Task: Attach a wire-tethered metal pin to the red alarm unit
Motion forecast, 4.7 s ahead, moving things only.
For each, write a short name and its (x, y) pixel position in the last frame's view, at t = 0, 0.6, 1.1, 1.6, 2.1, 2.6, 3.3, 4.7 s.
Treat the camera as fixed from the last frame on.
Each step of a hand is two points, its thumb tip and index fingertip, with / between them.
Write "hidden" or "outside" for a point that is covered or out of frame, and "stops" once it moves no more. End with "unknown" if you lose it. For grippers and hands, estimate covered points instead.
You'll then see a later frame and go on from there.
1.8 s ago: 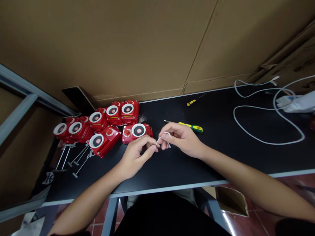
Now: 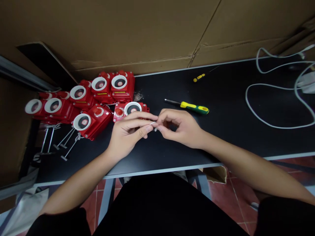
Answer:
T-shaped metal pin with white tether: (156, 127) (160, 130) (165, 128) (163, 127) (164, 129) (164, 129) (164, 129) (161, 130)
left hand: (157, 128)/(158, 126) (159, 131)/(161, 125) (163, 136)/(159, 125) (156, 132)/(163, 132) (158, 136)/(166, 134) (157, 137)/(167, 134) (161, 137)/(163, 130) (162, 135)/(159, 135)
right hand: (156, 130)/(157, 131) (159, 125)/(154, 122) (157, 129)/(161, 128) (161, 122)/(160, 122) (162, 126)/(159, 124) (162, 122)/(157, 121) (162, 120)/(167, 117) (158, 134)/(154, 133)

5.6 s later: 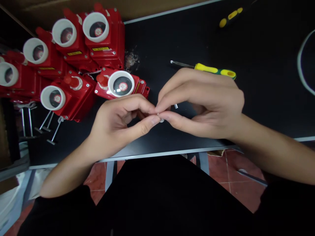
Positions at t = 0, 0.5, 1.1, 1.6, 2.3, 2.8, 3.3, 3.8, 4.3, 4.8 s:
T-shaped metal pin with white tether: (162, 115) (162, 113) (159, 109) (159, 107) (159, 108) (159, 110) (159, 109) (158, 111) (159, 107) (159, 105)
left hand: (171, 122)/(161, 123) (173, 130)/(161, 123) (167, 120)/(161, 117) (164, 114)/(160, 116) (168, 125)/(165, 112) (168, 123)/(167, 113) (167, 127)/(164, 110) (161, 121)/(163, 115) (161, 114)/(162, 107) (159, 112)/(164, 109)
right hand: (159, 118)/(157, 121) (158, 111)/(161, 112) (159, 114)/(157, 113) (159, 109)/(161, 113) (160, 114)/(162, 117) (159, 111)/(169, 123) (160, 114)/(172, 118) (161, 113)/(173, 114) (161, 112)/(163, 116) (164, 108)/(166, 112)

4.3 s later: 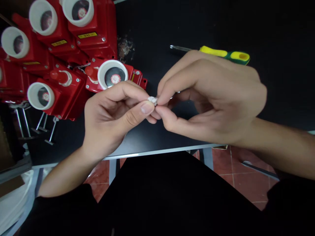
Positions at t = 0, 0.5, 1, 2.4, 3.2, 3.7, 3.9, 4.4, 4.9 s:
T-shaped metal pin with white tether: (156, 101) (156, 99) (158, 100) (156, 106) (159, 106) (163, 103) (163, 102) (164, 104) (161, 103)
left hand: (158, 109)/(159, 102) (156, 108)/(161, 103) (159, 112)/(167, 101) (154, 108)/(158, 107) (161, 118)/(164, 111) (162, 118)/(166, 113) (164, 117)/(165, 113) (167, 118)/(159, 114) (163, 114)/(154, 113)
right hand: (159, 107)/(161, 112) (162, 103)/(164, 108) (165, 102)/(162, 106) (155, 104)/(155, 112) (161, 111)/(170, 114) (163, 99)/(180, 104) (167, 111)/(164, 95) (160, 112)/(166, 114) (157, 116)/(165, 110)

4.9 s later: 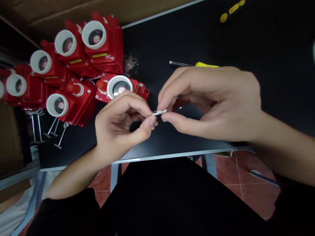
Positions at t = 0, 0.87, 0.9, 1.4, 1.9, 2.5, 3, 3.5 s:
red alarm unit with white ring: (121, 89) (121, 89) (121, 89) (121, 89) (125, 98) (138, 103) (138, 102) (145, 99)
T-shaped metal pin with white tether: (161, 112) (162, 109) (162, 109) (166, 111) (152, 109) (169, 125) (234, 97) (214, 82)
left hand: (164, 121)/(155, 120) (158, 118)/(152, 120) (157, 117)/(152, 120) (154, 115)/(149, 121) (112, 91)/(122, 87) (142, 108)/(146, 95) (144, 106)/(151, 103) (148, 114)/(145, 89)
right hand: (158, 123)/(165, 118) (162, 101)/(167, 107) (162, 99)/(167, 105) (165, 83)/(167, 94) (155, 110)/(154, 100) (180, 126)/(180, 128) (204, 103)/(201, 99) (195, 76)/(181, 83)

